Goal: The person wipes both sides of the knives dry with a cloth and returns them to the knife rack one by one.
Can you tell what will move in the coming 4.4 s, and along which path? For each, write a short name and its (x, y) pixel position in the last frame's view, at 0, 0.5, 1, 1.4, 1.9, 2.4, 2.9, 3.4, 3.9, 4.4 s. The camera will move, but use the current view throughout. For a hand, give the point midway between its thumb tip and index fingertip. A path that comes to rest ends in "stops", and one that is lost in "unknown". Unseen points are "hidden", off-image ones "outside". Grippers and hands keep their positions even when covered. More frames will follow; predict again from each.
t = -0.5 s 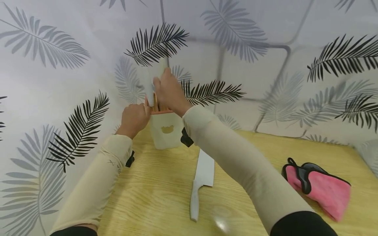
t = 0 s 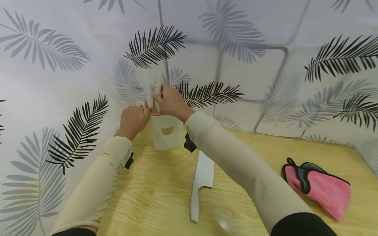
white cleaver: (202, 178) (202, 178) (202, 175) (203, 173) (205, 172) (210, 133) (183, 77) (166, 60) (169, 66) (166, 83)
right hand: (161, 95) (188, 124) (200, 177) (196, 189) (198, 176) (208, 120) (186, 68) (170, 49) (172, 56) (168, 79)

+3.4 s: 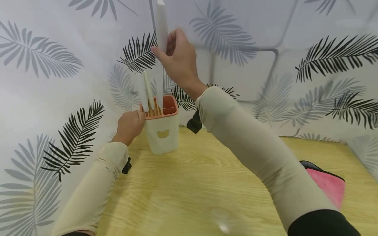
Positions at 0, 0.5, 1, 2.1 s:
white cleaver: (160, 64) (163, 69) (161, 87) (158, 100)
right hand: (163, 53) (165, 60) (163, 82) (205, 137)

